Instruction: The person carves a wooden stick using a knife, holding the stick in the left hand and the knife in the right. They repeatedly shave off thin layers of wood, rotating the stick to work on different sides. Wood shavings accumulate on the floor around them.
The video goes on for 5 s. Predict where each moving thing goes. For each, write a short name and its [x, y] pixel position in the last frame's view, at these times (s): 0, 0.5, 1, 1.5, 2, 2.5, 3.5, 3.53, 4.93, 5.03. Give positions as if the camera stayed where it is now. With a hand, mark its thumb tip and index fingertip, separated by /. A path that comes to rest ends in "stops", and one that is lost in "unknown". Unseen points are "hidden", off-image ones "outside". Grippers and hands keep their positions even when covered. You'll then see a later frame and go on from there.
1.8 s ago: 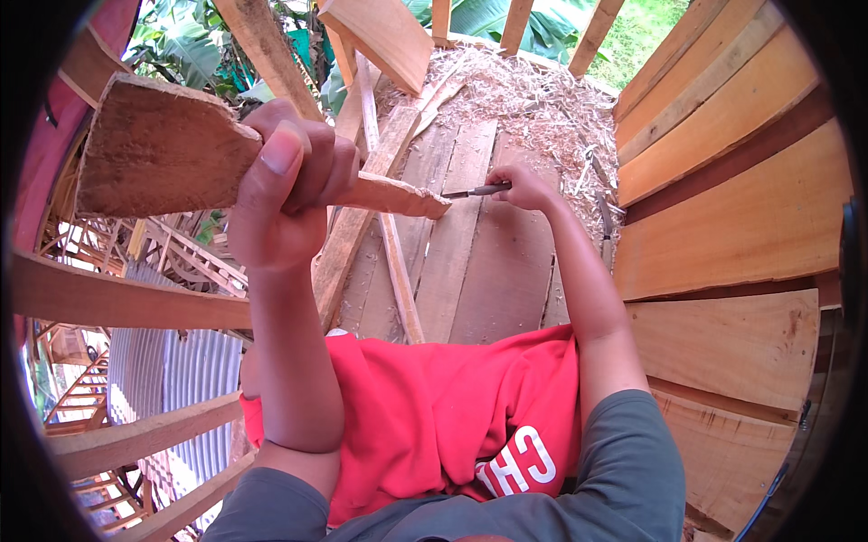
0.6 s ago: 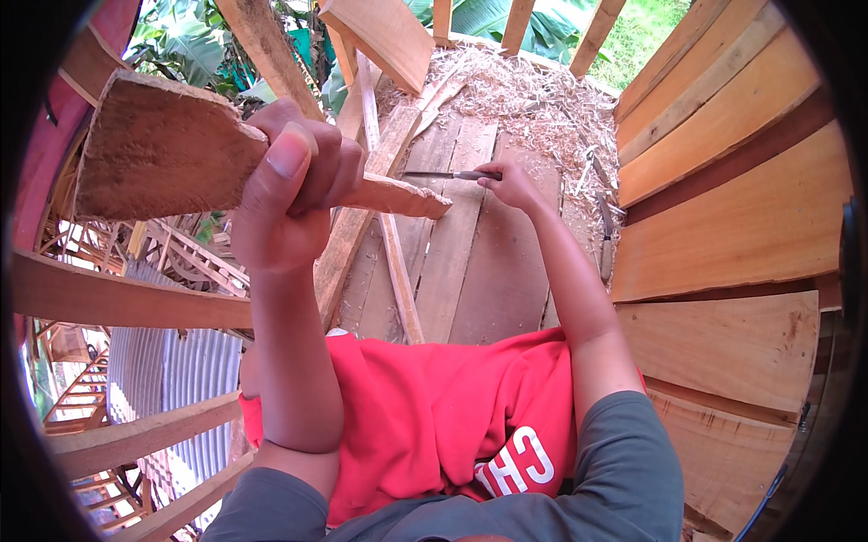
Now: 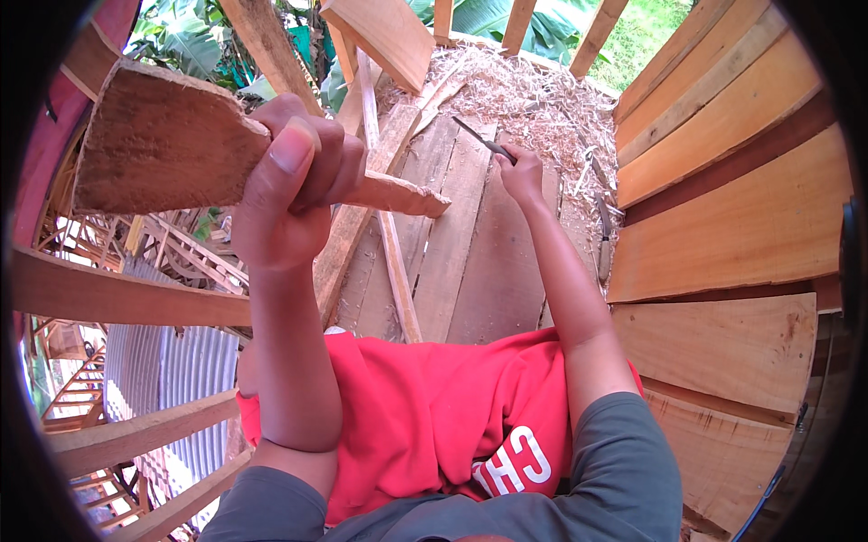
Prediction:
knife with a dark handle: [487, 144] [506, 152] [485, 166] [478, 145] [472, 143] [484, 143] [497, 142] [494, 146] [484, 140] [471, 147]
right hand: [496, 159]/[499, 148] [530, 167]/[529, 156] [512, 170]/[508, 169] [496, 155]/[488, 166] [495, 154]/[485, 163] [509, 148]/[501, 161] [511, 162]/[507, 173] [511, 166]/[507, 177] [500, 155]/[498, 155] [495, 159]/[491, 158]

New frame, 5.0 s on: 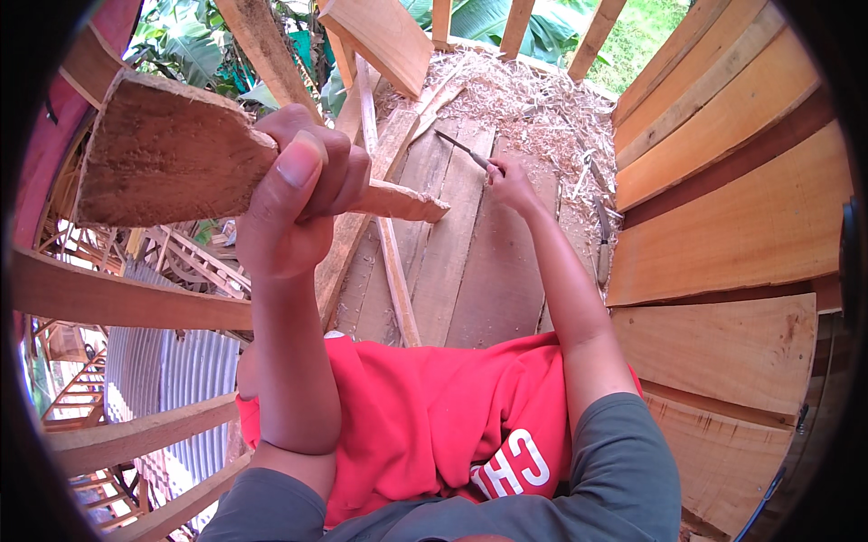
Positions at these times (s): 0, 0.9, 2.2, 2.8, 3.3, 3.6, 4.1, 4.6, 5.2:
carved wooden stick with a flat paddle end: [236, 165] [251, 171] [228, 189] [251, 232] [225, 212] [227, 202] [223, 193] [222, 186] [222, 200]
knife with a dark handle: [469, 152] [520, 107] [440, 191] [434, 192] [464, 196] [458, 188] [462, 191] [464, 189] [450, 178]
left hand: [303, 157]/[296, 189] [328, 160]/[311, 189] [273, 188]/[275, 208] [321, 275]/[300, 250] [283, 226]/[273, 230] [275, 203]/[275, 218] [270, 199]/[276, 221] [270, 192]/[278, 219] [268, 199]/[272, 216]
right hand: [493, 163]/[489, 162] [541, 121]/[533, 136] [456, 210]/[453, 241] [456, 198]/[456, 230] [471, 214]/[468, 239] [466, 210]/[467, 235] [468, 210]/[469, 242] [468, 209]/[465, 240] [460, 207]/[455, 231]

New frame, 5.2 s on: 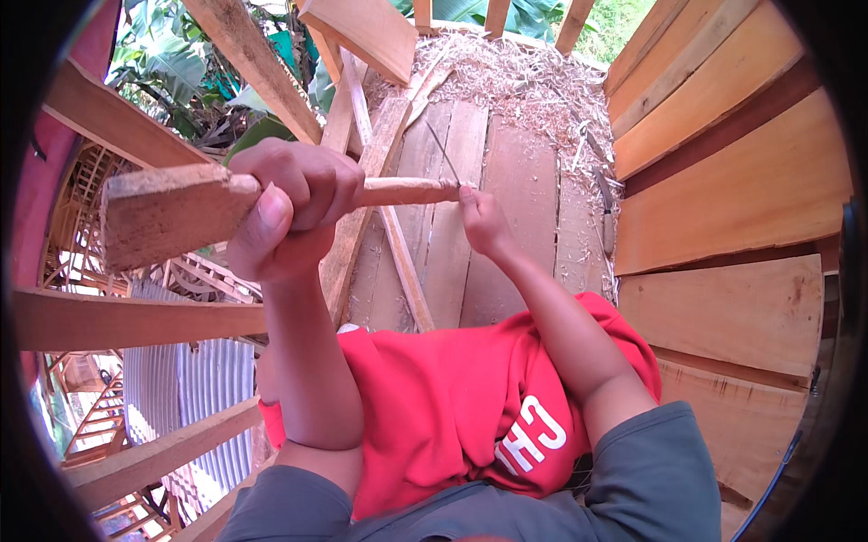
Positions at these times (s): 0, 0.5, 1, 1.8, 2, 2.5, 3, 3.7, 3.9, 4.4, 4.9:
knife with a dark handle: [449, 163] [455, 172] [462, 173] [462, 176] [463, 166] [473, 150] [458, 145] [487, 164] [471, 131] [460, 164] [471, 177]
right hand: [462, 190]/[458, 215] [471, 193]/[469, 214] [475, 192]/[482, 209] [469, 183]/[472, 203] [471, 183]/[469, 204] [471, 182]/[468, 205] [472, 175]/[468, 206] [477, 179]/[474, 211] [473, 174]/[467, 207] [472, 189]/[468, 211] [477, 193]/[468, 219]

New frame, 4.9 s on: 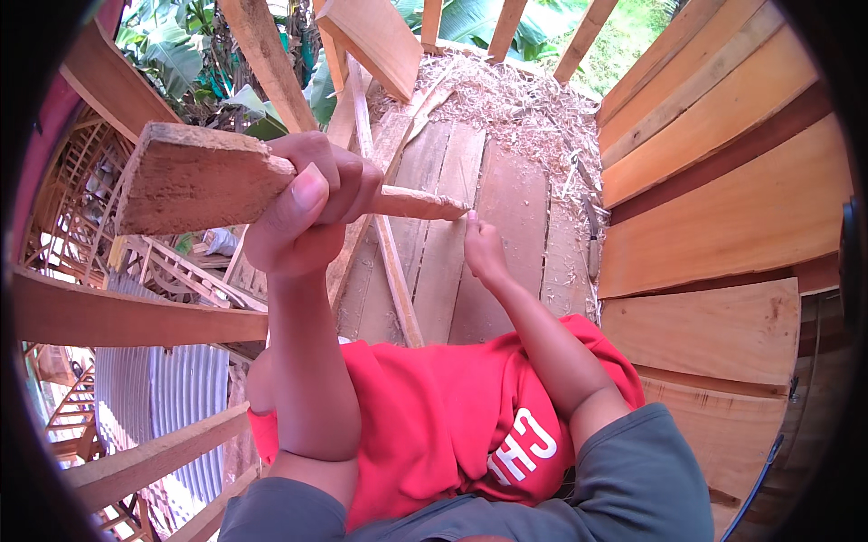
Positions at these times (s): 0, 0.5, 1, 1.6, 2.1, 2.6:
carved wooden stick with a flat paddle end: [256, 182] [264, 176] [239, 175] [371, 190] [352, 194] [321, 204]
left hand: [315, 184]/[306, 209] [320, 174]/[307, 202] [277, 158]/[280, 193] [265, 166]/[269, 197] [222, 167]/[239, 201] [165, 180]/[204, 215]
right hand: [475, 210]/[463, 235] [471, 212]/[469, 234] [469, 214]/[476, 228] [482, 208]/[480, 220] [469, 209]/[463, 235] [466, 205]/[470, 234]

